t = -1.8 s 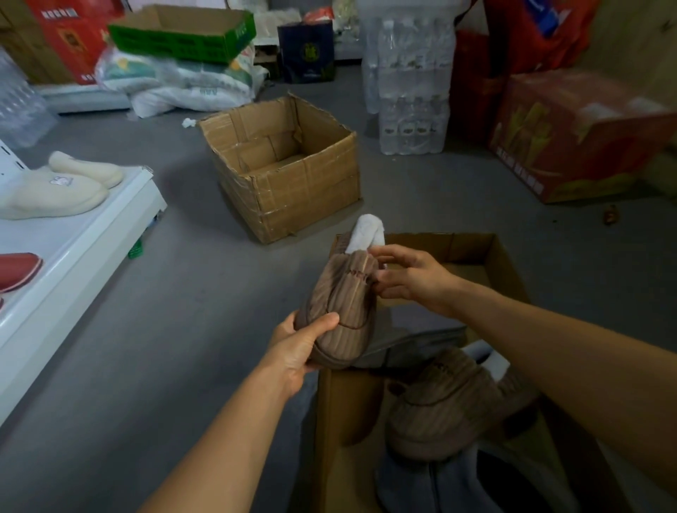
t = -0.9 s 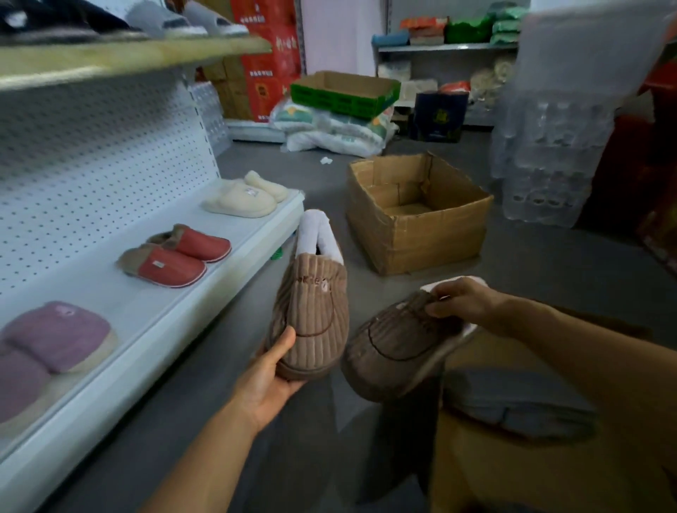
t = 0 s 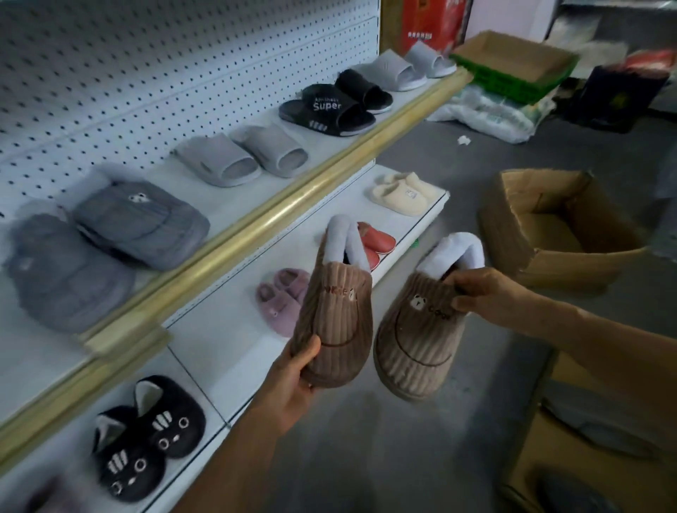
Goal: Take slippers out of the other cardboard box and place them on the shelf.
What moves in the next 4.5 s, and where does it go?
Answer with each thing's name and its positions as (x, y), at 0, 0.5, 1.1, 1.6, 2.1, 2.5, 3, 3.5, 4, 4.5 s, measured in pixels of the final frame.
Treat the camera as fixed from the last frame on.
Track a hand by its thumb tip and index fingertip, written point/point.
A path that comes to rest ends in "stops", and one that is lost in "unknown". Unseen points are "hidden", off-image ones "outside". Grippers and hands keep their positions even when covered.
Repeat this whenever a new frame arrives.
brown ribbed slipper with white lining: (336, 307) (90, 476) outside outside outside outside outside stops
brown ribbed slipper with white lining: (425, 323) outside outside outside outside outside outside outside outside outside
left hand: (323, 341)/(327, 327) outside/(119, 482) outside outside outside outside outside outside (144, 502)/(146, 508) (617, 498)/(634, 507)
right hand: (458, 306)/(440, 300) (372, 386)/(334, 395) outside outside outside outside outside/(2, 357) (3, 397)/(20, 365) (231, 452)/(212, 467) outside

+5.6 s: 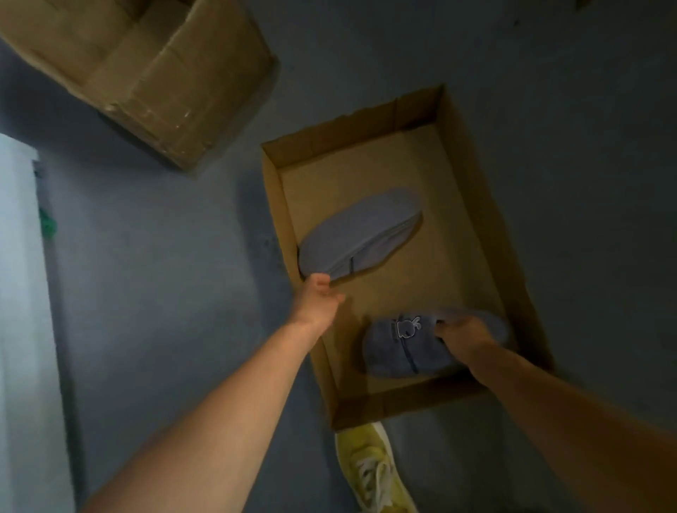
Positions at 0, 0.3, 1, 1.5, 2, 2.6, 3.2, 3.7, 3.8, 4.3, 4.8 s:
gray plush rabbit slipper: (360, 235) (364, 232) (338, 227) (308, 343) hidden hidden hidden hidden hidden hidden hidden
gray plush rabbit slipper: (428, 343) (426, 341) (453, 317) (487, 353) hidden hidden hidden hidden hidden hidden hidden
left hand: (342, 291)/(330, 278) (344, 287)/(332, 232) (326, 267)/(324, 250) (311, 416)/(311, 376) unknown
right hand: (445, 322)/(442, 316) (413, 315)/(424, 325) (452, 277)/(457, 298) (463, 302)/(486, 325) unknown

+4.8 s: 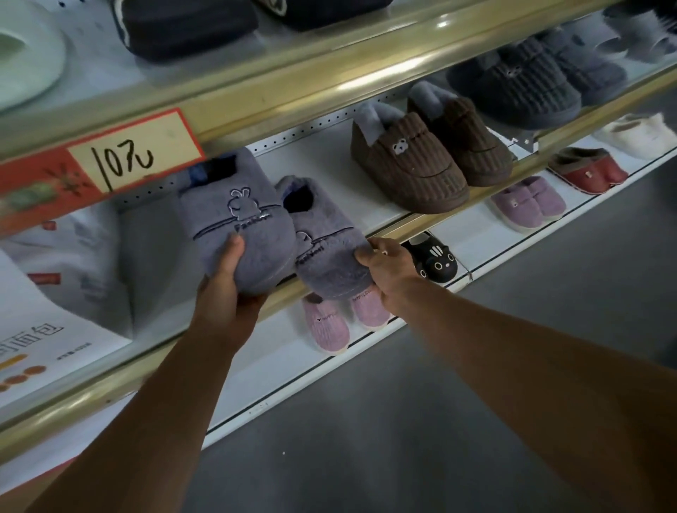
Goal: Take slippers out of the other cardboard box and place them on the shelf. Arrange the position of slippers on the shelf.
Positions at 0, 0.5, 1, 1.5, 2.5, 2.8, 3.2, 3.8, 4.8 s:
gray plush rabbit slipper: (238, 220) (293, 202) (353, 201) (349, 214) (341, 202) (351, 200) (351, 200) hidden hidden
gray plush rabbit slipper: (325, 239) (308, 286) (289, 247) (276, 243) (258, 243) (258, 243) (258, 243) hidden hidden
left hand: (244, 236)/(250, 227) (287, 207)/(293, 215) (348, 290)/(288, 205) (330, 289)/(276, 214) (363, 242)/(326, 216) (467, 218)/(469, 216) outside outside outside
right hand: (353, 254)/(360, 240) (345, 214)/(336, 236) (396, 223)/(395, 212) (379, 236)/(389, 225) (431, 245)/(419, 235) (552, 230)/(531, 232) outside unknown

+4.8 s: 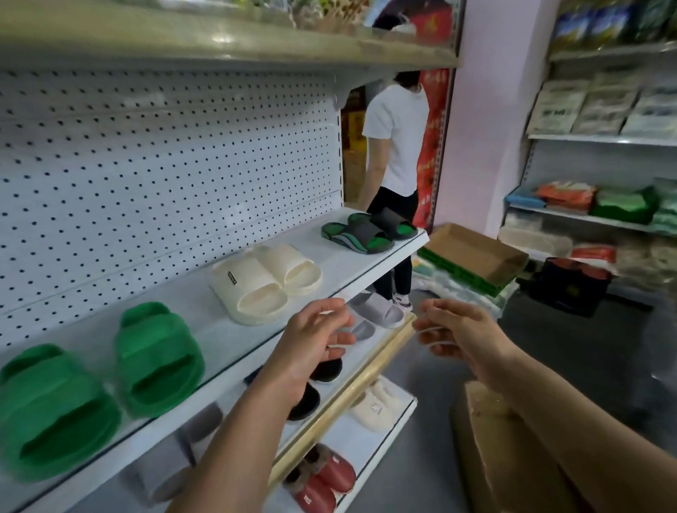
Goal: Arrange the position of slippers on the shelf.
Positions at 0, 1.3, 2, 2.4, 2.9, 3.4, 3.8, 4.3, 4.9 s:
cream slide: (246, 288) (246, 288) (246, 288) (246, 288) (246, 288) (254, 289) (272, 281) (275, 279) (268, 283)
cream slide: (286, 267) (286, 267) (286, 267) (286, 267) (286, 267) (290, 266) (309, 263) (308, 265) (302, 265)
left hand: (346, 310)/(346, 305) (393, 244)/(352, 217) (393, 243)/(357, 215) (393, 244)/(355, 215) (347, 242)/(319, 213) (296, 311)/(236, 271) (306, 306)/(259, 261) (311, 301)/(264, 257) (303, 297)/(254, 260)
right hand: (428, 309)/(418, 310) (402, 236)/(390, 206) (405, 235)/(387, 205) (405, 233)/(387, 206) (370, 215)/(363, 197) (307, 279)/(291, 239) (318, 266)/(313, 241) (329, 260)/(314, 244) (323, 258)/(307, 247)

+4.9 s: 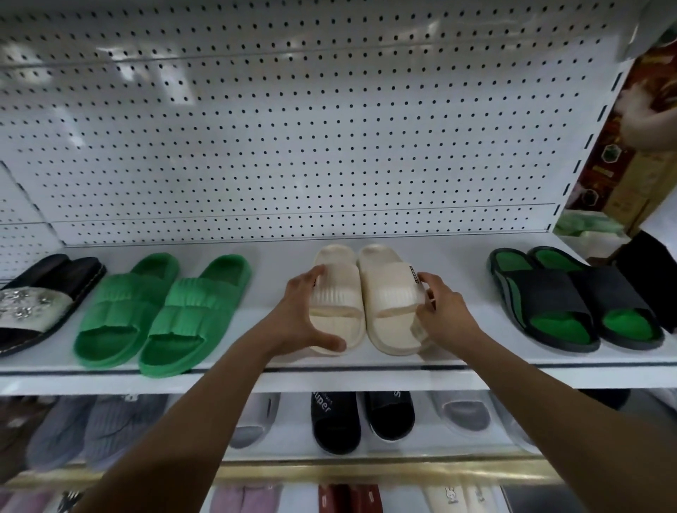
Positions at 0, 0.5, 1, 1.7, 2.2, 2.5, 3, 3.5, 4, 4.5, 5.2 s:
cream slide: (392, 298) (390, 300) (390, 300) (390, 300) (390, 300) (390, 300) (388, 300) (389, 297) (377, 298) (377, 298) hidden
green padded slide: (125, 310) (125, 310) (123, 311) (162, 301) (157, 302) (153, 298) stops
green padded slide: (196, 314) (196, 314) (192, 314) (210, 304) (207, 303) (207, 297) stops
left hand: (344, 348)/(323, 267) (295, 337)/(275, 271) (113, 352)/(101, 289) (137, 345)/(132, 279) (131, 329)/(125, 278) (162, 299)/(153, 257) (329, 359)/(291, 279) (341, 351)/(295, 275) (296, 324)/(279, 293) (68, 367)/(70, 350) outside
right hand: (426, 306)/(416, 277) (410, 288)/(410, 253) (168, 353)/(192, 290) (207, 328)/(209, 280) (200, 320)/(212, 277) (247, 327)/(244, 300) (373, 356)/(415, 303) (389, 351)/(415, 297) (372, 312)/(373, 276) (122, 337)/(106, 307) outside/(5, 297)

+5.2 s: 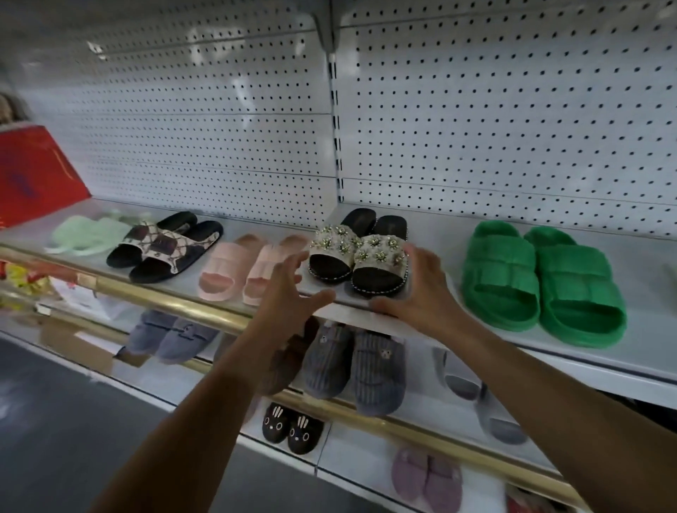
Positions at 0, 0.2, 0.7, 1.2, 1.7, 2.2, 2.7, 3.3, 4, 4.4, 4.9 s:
pale pink slide: (228, 269) (228, 269) (228, 269) (228, 269) (228, 269) (228, 269) (222, 264) (231, 262) (227, 256) (225, 255) (215, 253)
pale pink slide: (271, 269) (271, 269) (271, 269) (271, 269) (271, 269) (271, 269) (263, 264) (271, 267) (268, 268) (265, 266) (250, 261)
left hand: (334, 291)/(309, 253) (339, 292)/(316, 228) (338, 284)/(337, 223) (340, 283)/(335, 220) (269, 254)/(264, 225) (209, 248)/(210, 226) (191, 281)/(204, 241) (211, 295)/(226, 242) (209, 282)/(227, 242) (211, 280)/(228, 243) (199, 262)/(205, 238)
right hand: (367, 303)/(400, 242) (355, 298)/(397, 231) (354, 291)/(388, 224) (354, 283)/(391, 226) (319, 236)/(334, 212) (229, 254)/(225, 234) (236, 280)/(263, 251) (276, 276)/(277, 241) (279, 276)/(278, 246) (276, 281)/(278, 250) (259, 266)/(265, 243)

